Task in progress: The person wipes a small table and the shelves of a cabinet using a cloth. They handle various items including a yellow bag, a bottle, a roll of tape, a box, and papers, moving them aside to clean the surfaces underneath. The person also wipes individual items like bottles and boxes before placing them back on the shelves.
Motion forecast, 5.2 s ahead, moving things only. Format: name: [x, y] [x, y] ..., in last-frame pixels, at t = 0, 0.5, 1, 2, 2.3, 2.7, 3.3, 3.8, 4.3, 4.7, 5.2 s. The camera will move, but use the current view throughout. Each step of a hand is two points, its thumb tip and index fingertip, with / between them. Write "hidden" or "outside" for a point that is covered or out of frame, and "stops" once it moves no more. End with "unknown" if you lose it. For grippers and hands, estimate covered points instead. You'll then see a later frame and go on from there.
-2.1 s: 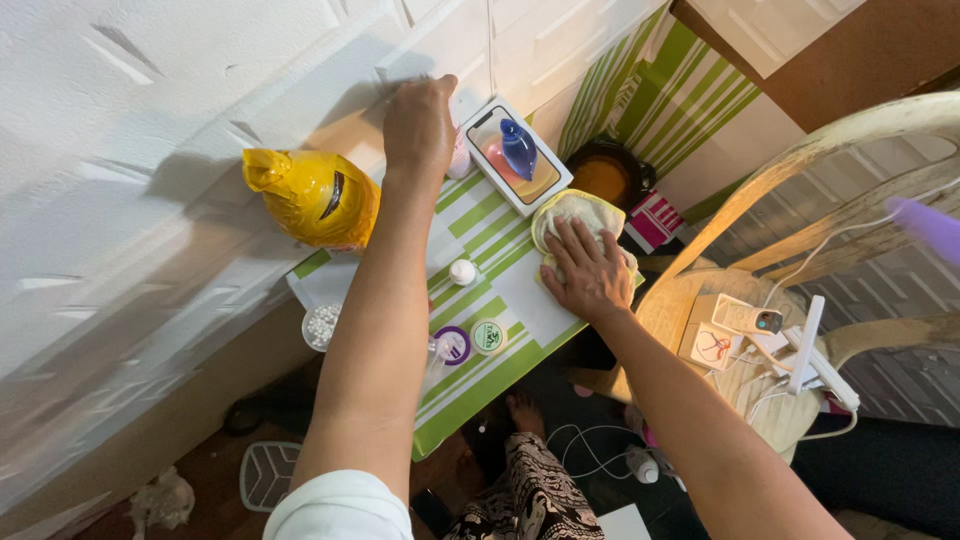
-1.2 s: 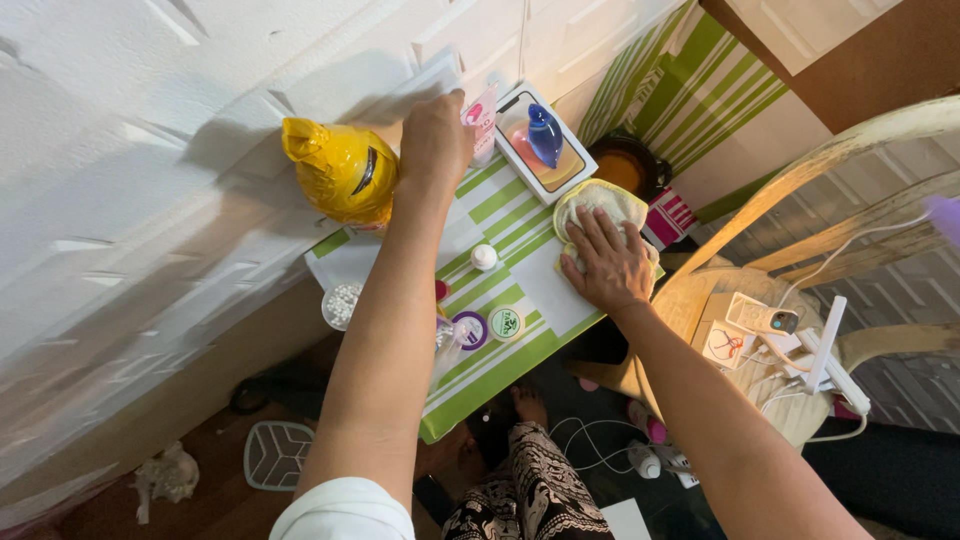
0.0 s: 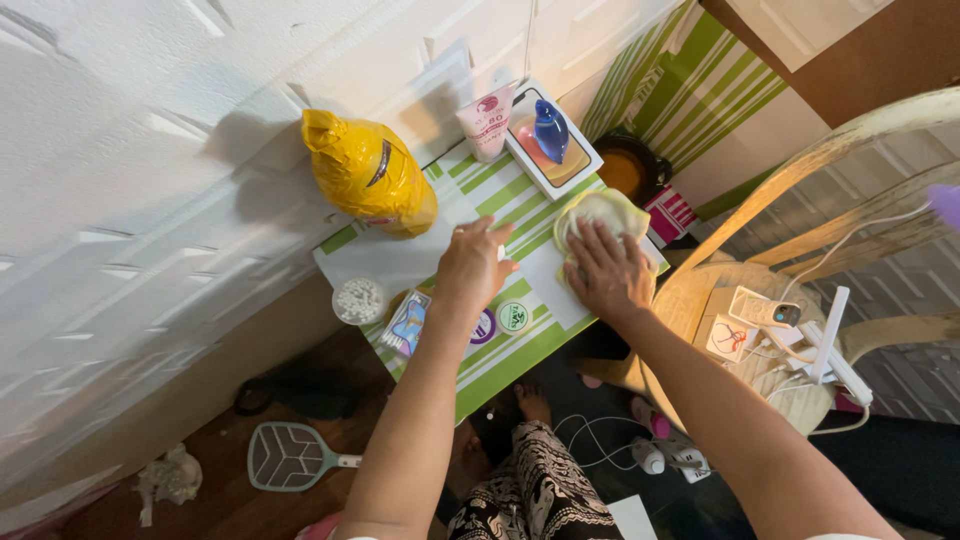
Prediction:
pale yellow cloth: [603, 228] [511, 215] [548, 228] [598, 224] [597, 221] [599, 223] [605, 221] [602, 217] [558, 227] stops
small white bottle: [498, 252] [459, 223] [499, 173] [500, 157] [502, 148] stops
yellow plastic bag: [370, 175] [370, 175] [370, 175] [370, 175] [370, 175] [370, 175] [370, 175] [370, 175] [374, 158] [373, 156] [419, 131]
left hand: [511, 267]/[509, 227] [466, 232]/[455, 199] [513, 178]/[496, 159] [511, 176]/[490, 158] [515, 165]/[490, 161] [519, 169]/[490, 175] [507, 196]/[488, 188] [427, 229]/[403, 217] [446, 199]/[355, 175] [436, 197]/[364, 172] [466, 193]/[414, 141]
right hand: [570, 264]/[573, 233] [480, 252]/[479, 220] [527, 267]/[525, 231] [566, 254]/[571, 220] [565, 254]/[570, 221] [566, 255]/[571, 222] [569, 249]/[578, 219] [569, 255]/[566, 221] [532, 261]/[524, 233] stops

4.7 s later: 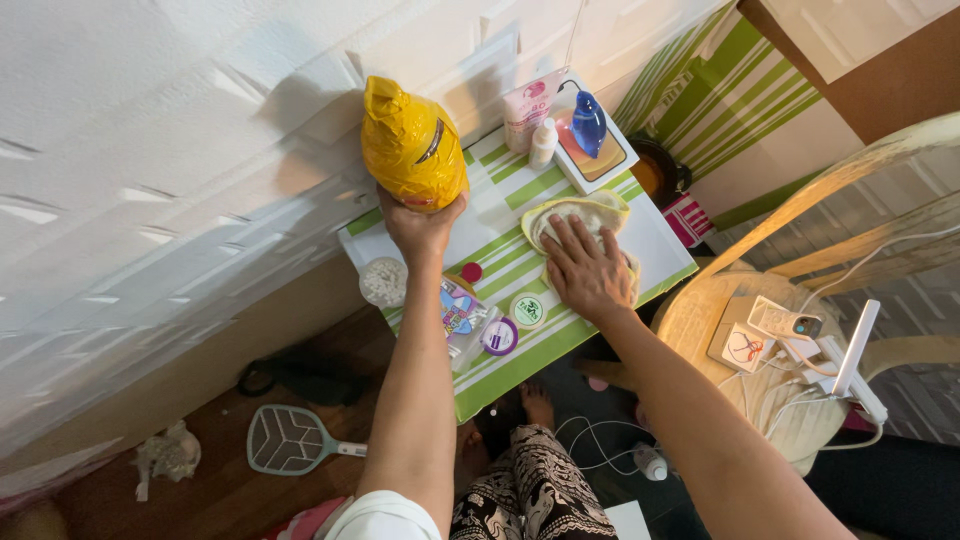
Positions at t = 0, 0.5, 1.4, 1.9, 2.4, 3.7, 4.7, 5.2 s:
pale yellow cloth: [579, 229] [577, 229] [654, 222] [657, 212] [660, 226] [658, 227] [657, 229] [653, 233]
yellow plastic bag: [413, 147] [460, 126] [477, 123] stops
colorful cotton swab packet: [463, 316] [463, 316] [463, 316] [463, 316] [453, 299] [397, 205] [353, 212] [528, 213]
round tub of cotton swabs: [384, 282] [384, 282] [384, 282] [384, 282] [384, 282] [384, 282] [400, 252] [407, 255]
left hand: [464, 193]/[395, 163] [494, 191]/[446, 136] [480, 205]/[405, 153] [403, 251]/[380, 221] [470, 330]/[474, 294] [393, 211]/[394, 192] [418, 239]/[376, 214] [541, 250]/[550, 230]
right hand: [549, 265]/[544, 235] [548, 265]/[543, 236] [608, 234]/[625, 205] [611, 229]/[636, 198] [593, 247]/[631, 213] [595, 249]/[630, 217] [593, 251]/[629, 218] [589, 254]/[623, 221]

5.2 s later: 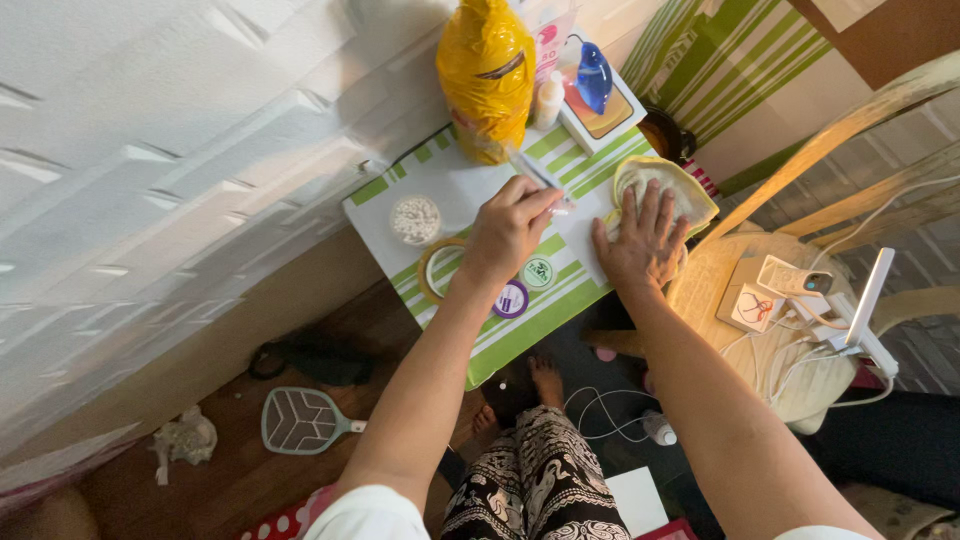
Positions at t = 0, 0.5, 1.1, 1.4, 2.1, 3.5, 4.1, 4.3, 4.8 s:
colorful cotton swab packet: [537, 175] [578, 122] [579, 150] [579, 150] [582, 148] [595, 121] stops
small green-lidded jar: [537, 273] [537, 273] [537, 273] [537, 273] [545, 220] [565, 156] hidden hidden hidden
purple-lidded jar: [510, 299] [510, 299] [510, 299] [510, 299] [510, 299] [517, 294] [570, 152] stops
left hand: [551, 212]/[560, 191] [597, 167]/[610, 132] [535, 197]/[532, 162] [530, 227]/[530, 208] [547, 245]/[538, 196] [506, 198]/[507, 174] [528, 211]/[524, 191] [510, 210]/[506, 187] [493, 249]/[482, 244]
right hand: [597, 222]/[630, 188] [592, 226]/[626, 189] [595, 224]/[626, 189] [605, 216]/[622, 193] [610, 155]/[632, 140] [517, 330]/[512, 272] [550, 173]/[579, 143] [547, 179]/[579, 139] [602, 226]/[622, 185]

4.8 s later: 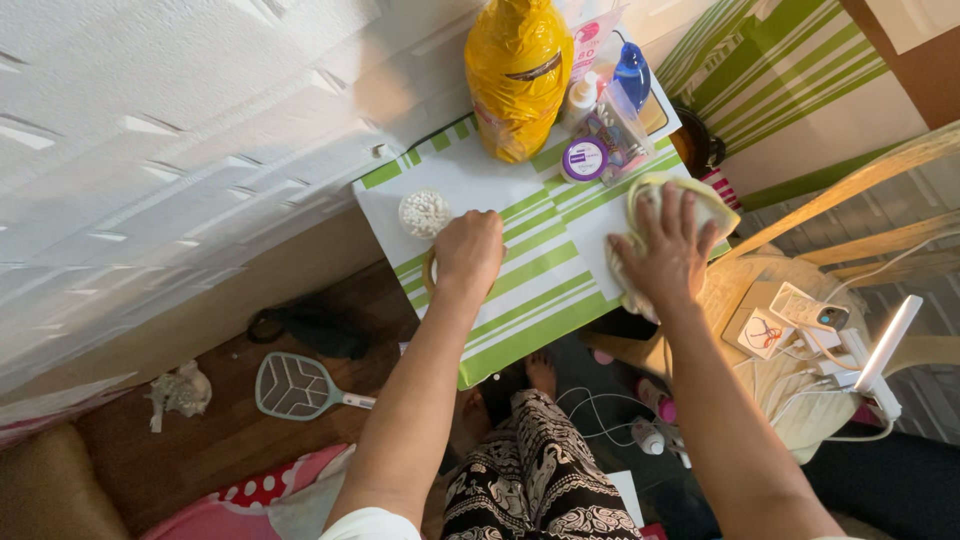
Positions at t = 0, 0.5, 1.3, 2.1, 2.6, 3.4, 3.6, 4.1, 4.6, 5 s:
pale yellow cloth: [674, 228] [547, 221] [675, 207] [625, 242] [609, 269] [563, 273] [558, 276] [538, 267] [466, 234] [369, 242]
small red-capped bottle: hidden [483, 186] [539, 171] [545, 179] stops
roll of brown tape: [449, 272] [449, 272] [449, 272] [449, 272] [460, 287] [669, 221] [666, 222] [660, 229] stops
round tub of cotton swabs: [425, 214] [425, 214] [425, 214] [425, 214] [425, 214] [425, 214] [425, 214] [425, 214] [372, 252] [323, 284]
left hand: [498, 249]/[488, 242] [493, 195]/[475, 171] [544, 187]/[528, 162] [467, 254]/[408, 219] [493, 308]/[430, 258] [666, 262]/[646, 178] [664, 267]/[640, 178] [488, 226]/[416, 189] [416, 258]/[315, 230] [373, 282]/[273, 266]
right hand: [614, 236]/[640, 196] [512, 220]/[501, 191] [630, 229]/[628, 188] [560, 271]/[610, 219] [574, 277]/[598, 237] [530, 323]/[537, 282] [524, 331]/[536, 276] [510, 285]/[510, 243] [467, 244]/[469, 194] [394, 264]/[375, 222]

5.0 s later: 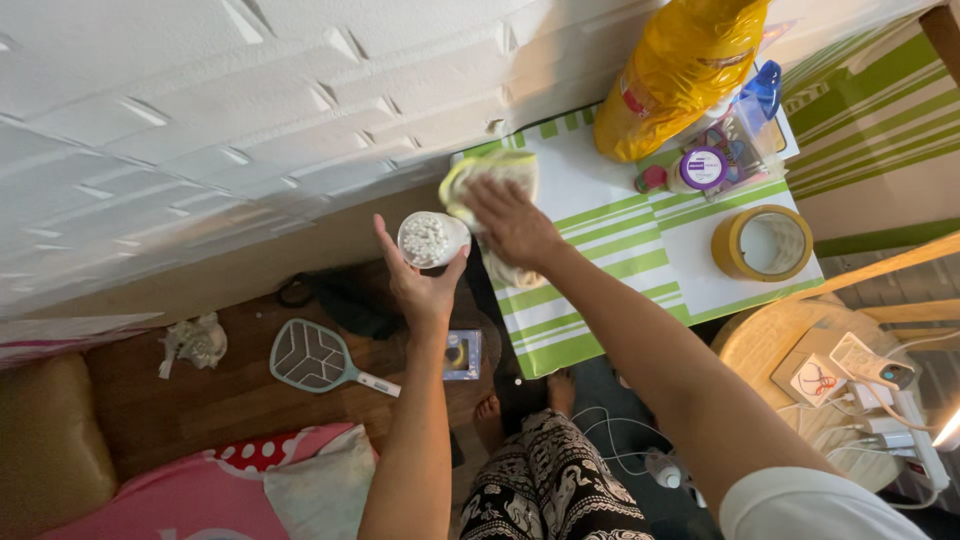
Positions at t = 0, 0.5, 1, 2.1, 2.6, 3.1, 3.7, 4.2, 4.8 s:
pale yellow cloth: [492, 202] [540, 237] [698, 278] [697, 286] [662, 286] [548, 280] [527, 205] [633, 241] [665, 273]
round tub of cotton swabs: [429, 240] [457, 247] [492, 254] [707, 210] stops
left hand: [468, 249]/[377, 216] [493, 259]/[406, 214] [525, 268]/[445, 208] [699, 238]/[682, 177] [677, 244]/[606, 180] [517, 272]/[457, 253] [473, 309]/[431, 290] [428, 340]/[394, 324] [447, 350]/[423, 344]
right hand: [477, 237]/[465, 193] [509, 263]/[511, 215] [654, 281]/[688, 252] [676, 310]/[687, 267] [660, 315]/[644, 283] [545, 307]/[518, 277] [507, 233]/[501, 193] [595, 252]/[598, 223] [492, 354]/[499, 324]

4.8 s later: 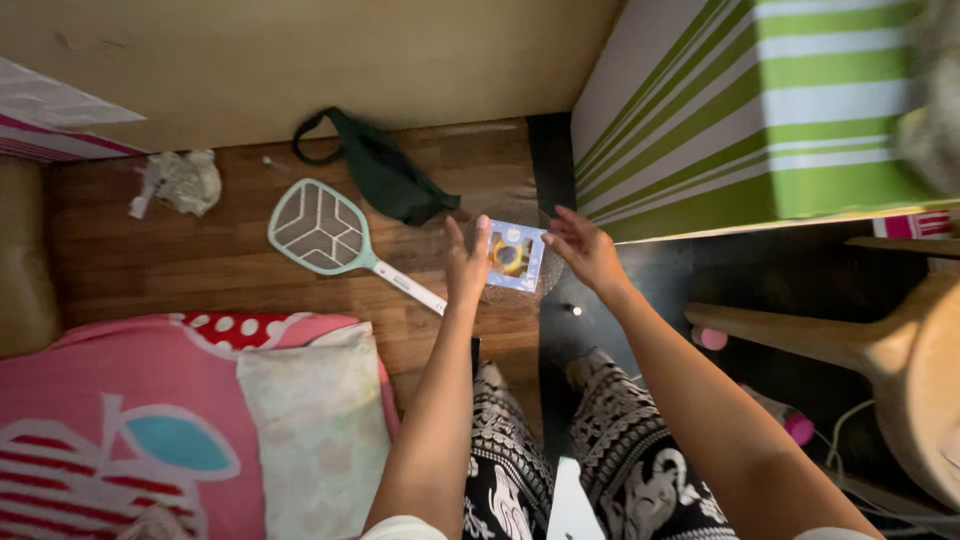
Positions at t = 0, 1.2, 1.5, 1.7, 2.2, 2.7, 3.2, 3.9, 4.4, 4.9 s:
pale yellow cloth: [933, 112] [933, 112] [933, 112] [933, 112] [933, 112] [933, 112] [933, 112] [933, 112] [933, 112] [950, 67]
blue windowed box: [511, 255] [510, 260] [513, 261] [512, 261] [512, 261] [517, 266] [638, 140] outside outside outside
clear glass plate: [511, 260] [510, 264] [512, 265] [510, 263] [510, 259] [520, 260] [642, 168] [809, 30] [720, 42] outside
left hand: [486, 222]/[449, 218] [479, 260]/[460, 260] [482, 262]/[464, 261] [481, 262]/[475, 262] [474, 267]/[462, 259] [457, 265]/[439, 248] [496, 115]/[491, 163] outside/[602, 1] [536, 16]/[545, 15] outside
right hand: [546, 240]/[560, 207] [539, 270]/[568, 254] [542, 269]/[567, 252] [542, 269]/[566, 248] [550, 268]/[580, 241] [582, 272]/[617, 240] [807, 165]/[795, 152] outside outside/[930, 37] [907, 149]/[931, 97]

